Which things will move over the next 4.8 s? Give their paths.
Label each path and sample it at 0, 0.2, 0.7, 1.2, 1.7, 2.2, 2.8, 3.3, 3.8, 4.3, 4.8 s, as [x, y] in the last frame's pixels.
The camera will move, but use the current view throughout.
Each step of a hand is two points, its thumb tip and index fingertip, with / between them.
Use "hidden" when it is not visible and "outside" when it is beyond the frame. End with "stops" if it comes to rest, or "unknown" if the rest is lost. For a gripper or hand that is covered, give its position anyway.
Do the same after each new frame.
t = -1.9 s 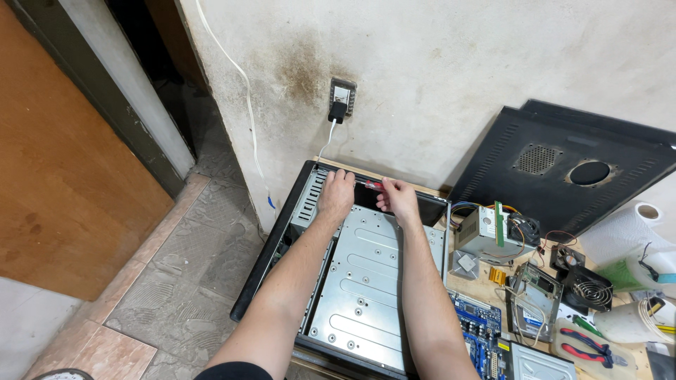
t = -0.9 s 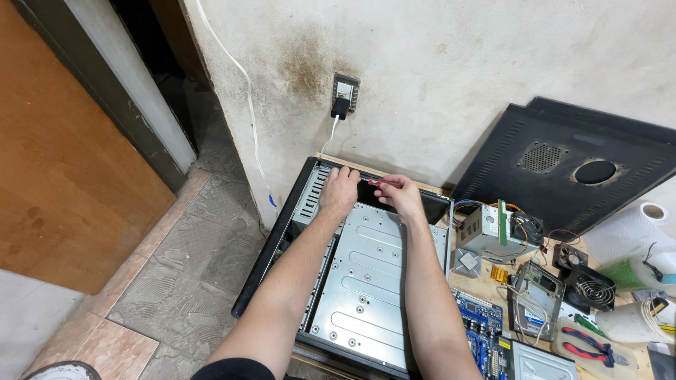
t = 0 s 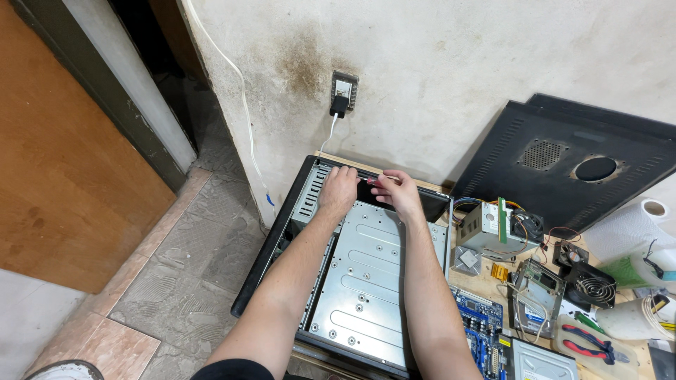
red-handled screwdriver: [364, 179] [365, 181] [367, 179] [372, 179] [363, 187] [371, 221] outside outside outside outside outside
left hand: [361, 178]/[353, 178] [359, 180]/[353, 178] [360, 181]/[354, 178] [354, 194]/[350, 192] [302, 182]/[308, 179] [311, 202]/[317, 201] [457, 320]/[461, 315] outside outside outside/[566, 378] outside
right hand: [377, 181]/[382, 173] [379, 175]/[378, 179] [383, 177]/[382, 179] [388, 177]/[386, 179] [391, 186]/[388, 187] [401, 226]/[396, 225] outside outside outside outside outside

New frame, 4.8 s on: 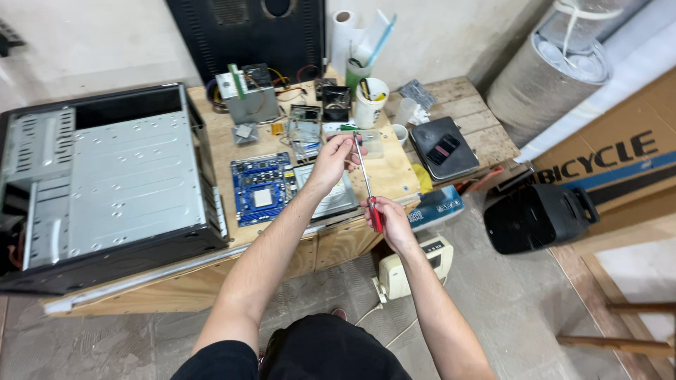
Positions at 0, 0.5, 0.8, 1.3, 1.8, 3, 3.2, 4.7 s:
red-handled screwdriver: [369, 190] [212, 205] [126, 248] [88, 217] [105, 177] [102, 181] [101, 179] [83, 180]
left hand: [351, 143]/[360, 137] [144, 185]/[146, 174] [44, 248]/[45, 240] [40, 231]/[10, 212] [99, 179]/[98, 180] [102, 180]/[99, 183] [101, 178]/[99, 182] [34, 211]/[12, 191]
right hand: [374, 205]/[364, 202] [238, 213]/[229, 212] [151, 259]/[145, 242] [120, 214]/[119, 205] [113, 179]/[111, 171] [115, 181]/[108, 175] [116, 172]/[115, 165] [111, 177]/[101, 164]

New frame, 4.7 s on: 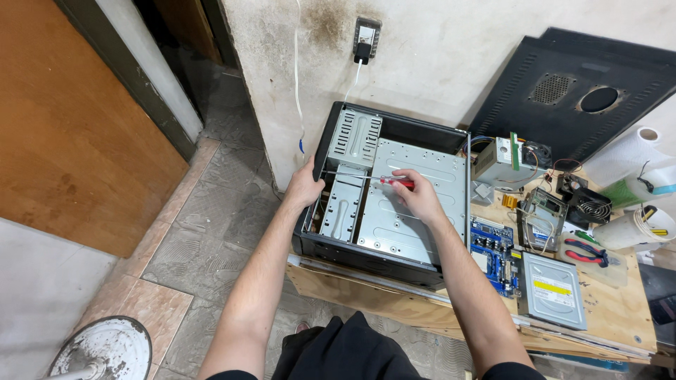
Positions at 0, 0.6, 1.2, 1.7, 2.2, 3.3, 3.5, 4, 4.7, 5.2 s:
left hand: [322, 181]/[311, 157] [321, 181]/[311, 158] [321, 182]/[311, 158] [321, 183]/[311, 159] [321, 181]/[311, 158] [322, 176]/[310, 159] [324, 175]/[311, 159] [321, 171]/[325, 169] stops
right hand: [392, 185]/[391, 171] [392, 181]/[397, 171] [398, 171]/[395, 174] [400, 170]/[394, 180] [397, 172]/[393, 180] [391, 177]/[391, 171] [385, 185]/[386, 175] [384, 186]/[387, 175] [387, 179]/[387, 180] [381, 190]/[383, 179]

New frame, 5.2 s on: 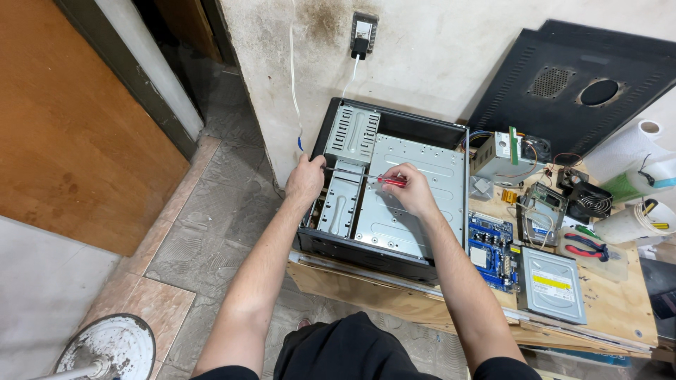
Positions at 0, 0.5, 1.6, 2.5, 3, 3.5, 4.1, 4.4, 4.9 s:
red-handled screwdriver: [370, 176] [374, 178] [407, 184] [622, 309] [644, 334] [645, 333] [559, 280] [546, 269] [553, 286]
left hand: [320, 171]/[323, 169] [321, 170]/[323, 170] [371, 175]/[377, 166] [580, 291]/[588, 291] [595, 300]/[595, 302] [587, 297]/[583, 303] [550, 280]/[550, 274] [541, 288]/[545, 286] [526, 244]/[528, 241]
right hand: [379, 188]/[382, 176] [389, 179]/[392, 181] [430, 195]/[425, 200] [623, 331]/[625, 327] [651, 362]/[649, 356] [652, 360]/[651, 354] [553, 291]/[555, 288] [541, 288]/[547, 284] [528, 244]/[525, 240]

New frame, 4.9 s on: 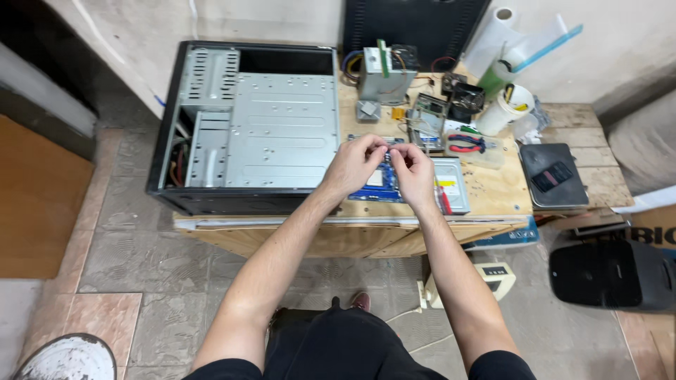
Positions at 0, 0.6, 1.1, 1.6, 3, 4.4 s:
black plastic front panel with wires: [167, 116] [174, 119] [172, 122] [154, 116] [84, 56] [260, 121]
open computer case: [254, 129] [254, 129] [270, 131] [266, 130] [254, 134] [254, 134]
left hand: [384, 149]/[386, 145] [178, 147]/[168, 138] [175, 145]/[175, 142] [141, 157]/[147, 133] [37, 121]/[49, 79] [223, 155]/[221, 125]
right hand: [395, 150]/[391, 147] [194, 185]/[201, 174] [190, 203]/[212, 191] [197, 201]/[215, 189] [117, 210]/[124, 166] [321, 116]/[311, 77]

